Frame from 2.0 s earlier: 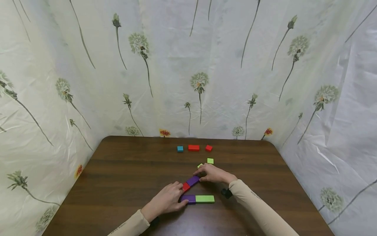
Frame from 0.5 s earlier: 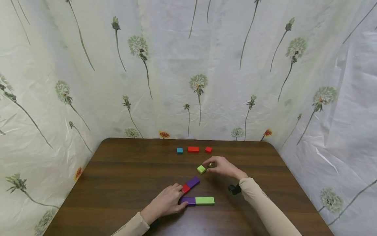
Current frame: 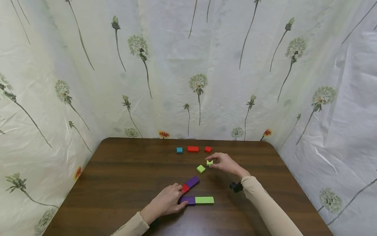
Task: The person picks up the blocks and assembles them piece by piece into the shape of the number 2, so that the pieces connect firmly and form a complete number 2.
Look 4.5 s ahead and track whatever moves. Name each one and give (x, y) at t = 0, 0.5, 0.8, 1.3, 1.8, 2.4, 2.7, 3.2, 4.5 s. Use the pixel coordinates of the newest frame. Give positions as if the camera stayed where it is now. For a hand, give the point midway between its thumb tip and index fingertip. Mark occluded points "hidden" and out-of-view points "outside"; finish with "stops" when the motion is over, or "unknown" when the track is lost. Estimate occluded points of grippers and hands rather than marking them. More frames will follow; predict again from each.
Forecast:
right hand: (214, 162) (215, 159) (215, 158) (215, 161) (212, 163) (208, 165) (207, 165) (208, 166) (211, 168)

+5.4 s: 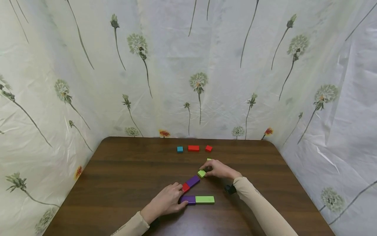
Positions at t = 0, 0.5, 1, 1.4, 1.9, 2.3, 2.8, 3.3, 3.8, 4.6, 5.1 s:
right hand: (209, 170) (208, 171) (207, 171) (206, 171) (206, 171) (206, 170) (206, 171) (207, 170) (208, 168) (213, 160) (216, 154)

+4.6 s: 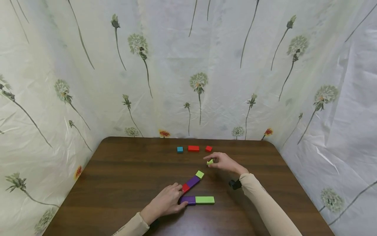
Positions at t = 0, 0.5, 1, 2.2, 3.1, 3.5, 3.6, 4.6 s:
right hand: (213, 160) (216, 155) (219, 153) (219, 157) (217, 159) (217, 160) (217, 161) (214, 163)

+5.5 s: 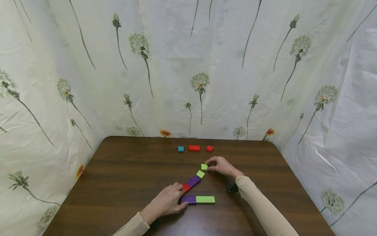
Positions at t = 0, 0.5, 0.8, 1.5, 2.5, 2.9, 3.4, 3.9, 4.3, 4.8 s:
right hand: (212, 165) (211, 165) (211, 165) (211, 166) (211, 165) (211, 165) (212, 163) (214, 159) (216, 156) (217, 153)

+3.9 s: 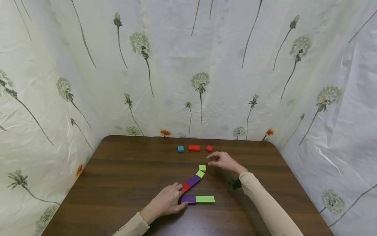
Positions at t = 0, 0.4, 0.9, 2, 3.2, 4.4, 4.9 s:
right hand: (214, 160) (216, 157) (217, 153) (219, 143) (219, 144) (217, 147) (216, 147)

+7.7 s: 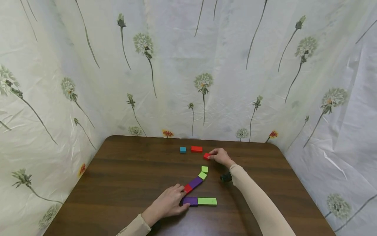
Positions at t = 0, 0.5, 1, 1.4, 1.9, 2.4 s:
small red square block: (207, 156) (206, 157) (204, 157) (203, 159) (201, 161) (201, 162)
right hand: (215, 154) (214, 155) (213, 155) (212, 156) (209, 159) (209, 160)

